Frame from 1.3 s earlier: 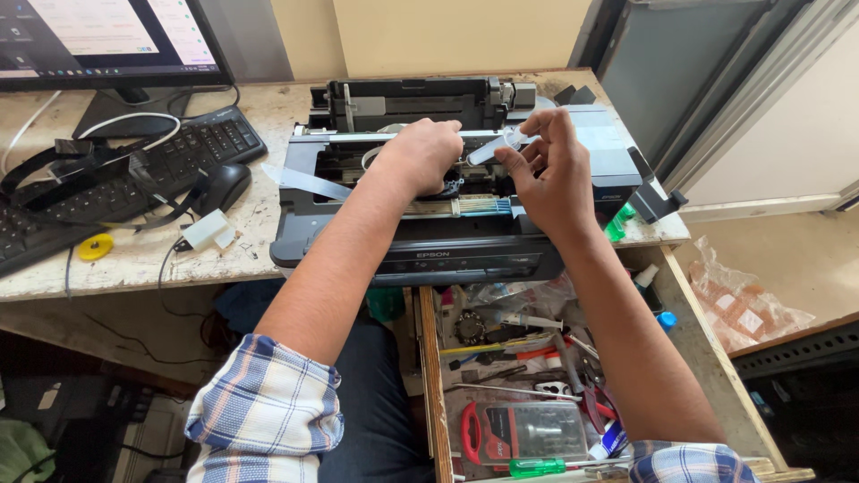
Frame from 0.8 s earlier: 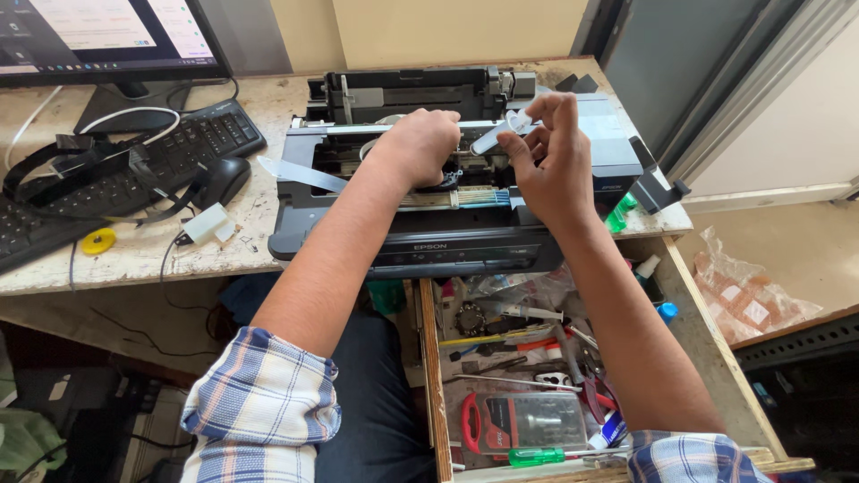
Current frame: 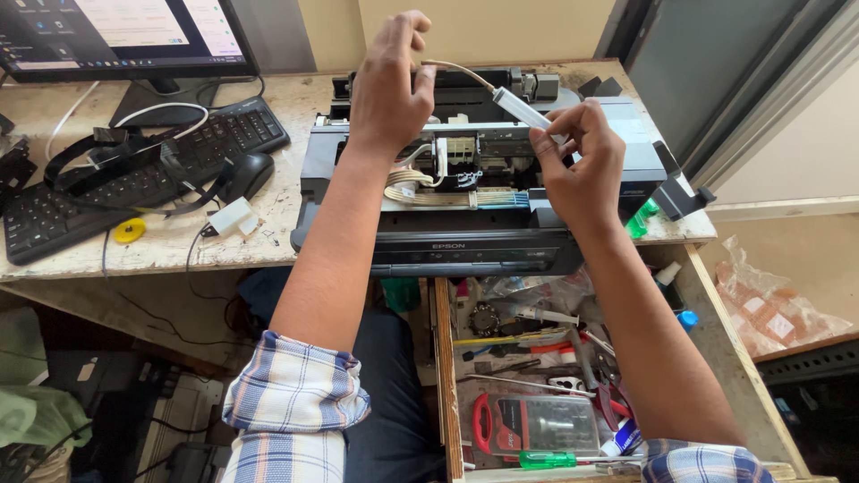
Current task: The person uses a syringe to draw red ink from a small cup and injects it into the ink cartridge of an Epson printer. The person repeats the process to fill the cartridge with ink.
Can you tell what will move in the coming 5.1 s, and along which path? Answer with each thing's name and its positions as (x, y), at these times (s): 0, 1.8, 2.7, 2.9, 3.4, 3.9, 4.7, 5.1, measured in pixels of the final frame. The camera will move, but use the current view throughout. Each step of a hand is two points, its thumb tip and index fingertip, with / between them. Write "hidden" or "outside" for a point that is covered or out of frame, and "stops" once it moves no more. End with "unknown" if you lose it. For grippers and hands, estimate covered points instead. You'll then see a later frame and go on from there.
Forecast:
clear plastic syringe: (525, 113) (523, 148) (511, 132) (520, 135) (519, 129) stops
right hand: (536, 127)/(555, 132) (534, 133)/(518, 161) (522, 138)/(522, 162) (535, 126)/(533, 172) (524, 136)/(531, 134) (524, 140)/(534, 137) (533, 129)/(533, 147) (534, 127)/(533, 147)

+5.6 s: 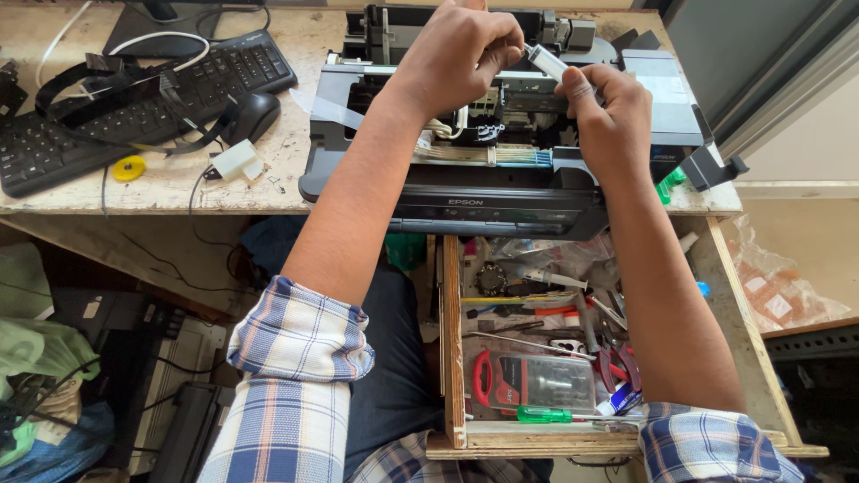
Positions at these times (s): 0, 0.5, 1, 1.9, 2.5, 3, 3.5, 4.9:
right hand: (566, 67)/(563, 92) (569, 64)/(561, 93) (573, 67)/(558, 100) (567, 71)/(553, 105) (578, 63)/(563, 96) (558, 73)/(555, 99) (558, 73)/(554, 95) (560, 82)/(560, 72)

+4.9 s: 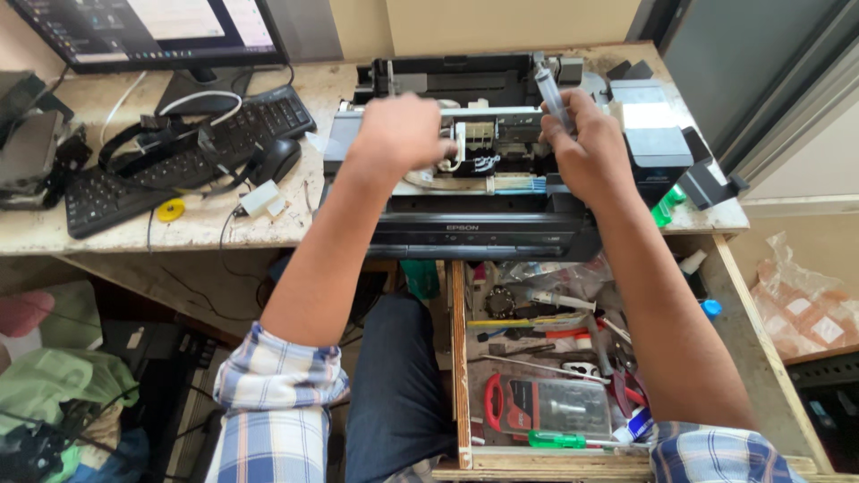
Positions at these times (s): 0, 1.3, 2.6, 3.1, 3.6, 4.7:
clear plastic syringe: (552, 95) (565, 96) (582, 93) (583, 100) (551, 113) (563, 112)
white ink cartridge with red ink: hidden hidden (499, 77) (532, 162) (533, 150) (516, 139)
bunch of white ink cartridges on tubes: (459, 141) (459, 141) (497, 124) (507, 185) (499, 167) (514, 171)
left hand: (454, 147)/(422, 140) (458, 113)/(427, 129) (484, 90)/(479, 108) (520, 141)/(502, 140) (513, 123)/(497, 126) (502, 174)/(489, 154)
right hand: (547, 117)/(548, 107) (553, 115)/(551, 118) (560, 102)/(557, 113) (536, 130)/(556, 117) (512, 191)/(534, 136) (517, 173)/(540, 123)

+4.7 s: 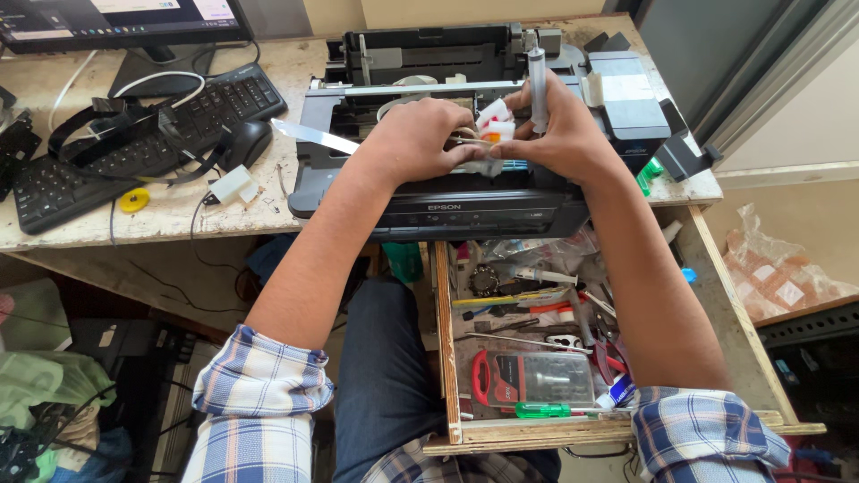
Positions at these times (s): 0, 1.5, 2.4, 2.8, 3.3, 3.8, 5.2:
clear plastic syringe: (538, 89) (552, 80) (500, 104) (495, 112) (494, 113) (488, 105) (480, 109)
white ink cartridge with red ink: (493, 117) (496, 127) (456, 74) (458, 79) (459, 84) (444, 71) (436, 74)
bunch of white ink cartridges on tubes: (491, 150) (467, 181) (427, 178) stops
left hand: (479, 154)/(465, 133) (482, 118)/(474, 110) (436, 60)/(432, 79) (439, 68)/(436, 79) (441, 82)/(437, 77) (424, 63)/(426, 63) (415, 66)/(417, 65)
right hand: (494, 153)/(515, 101) (509, 114)/(532, 95) (507, 99)/(517, 135) (498, 106)/(509, 133) (495, 114)/(507, 128) (502, 117)/(502, 103) (498, 120)/(494, 106)

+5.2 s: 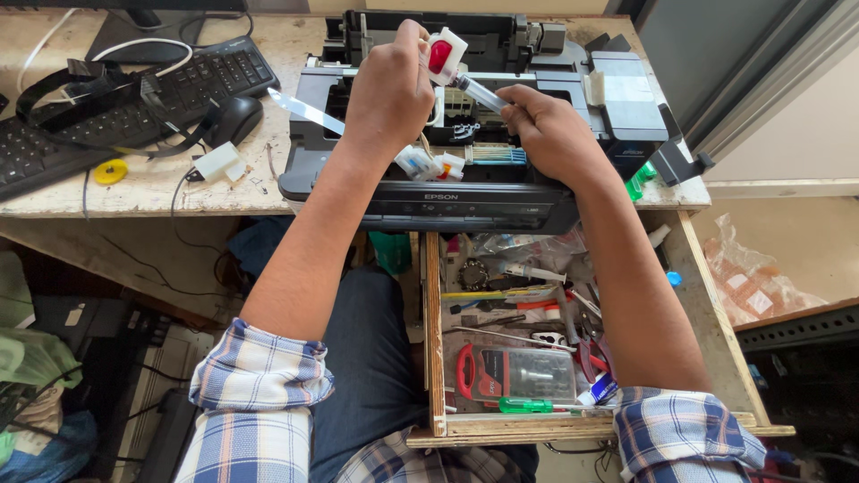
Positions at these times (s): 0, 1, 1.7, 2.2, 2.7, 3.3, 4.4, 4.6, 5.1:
white ink cartridge with red ink: (444, 56) (442, 58) (440, 59) (438, 58) (436, 58) (435, 59) (433, 58) (432, 56) (426, 51)
left hand: (423, 46)/(425, 46) (423, 48)/(423, 49) (418, 51)/(421, 51) (416, 50)/(419, 49) (414, 50)/(417, 49) (413, 51)/(416, 51) (410, 48)/(415, 52) (409, 44)/(414, 54) (401, 37)/(408, 50)
right hand: (504, 110)/(500, 96) (503, 109)/(500, 96) (502, 109)/(500, 98) (501, 108)/(501, 95) (501, 108)/(500, 95) (500, 110)/(500, 96) (500, 110)/(499, 96) (501, 108)/(500, 95) (518, 90)/(507, 101)

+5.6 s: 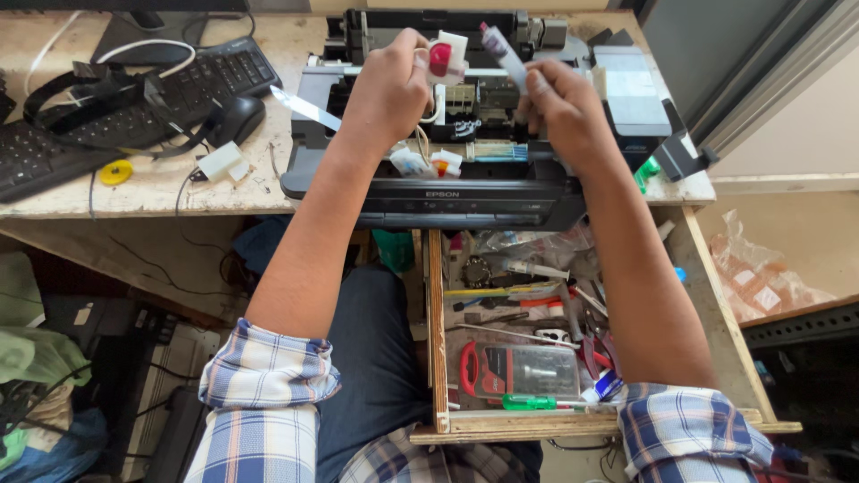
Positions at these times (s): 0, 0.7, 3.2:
white ink cartridge with red ink: (446, 58) (465, 99) hidden
left hand: (422, 50)/(430, 57) (448, 85)/(445, 82) (561, 136)/(562, 132)
right hand: (530, 73)/(515, 82) (534, 73)/(522, 75) (706, 202)/(721, 179)

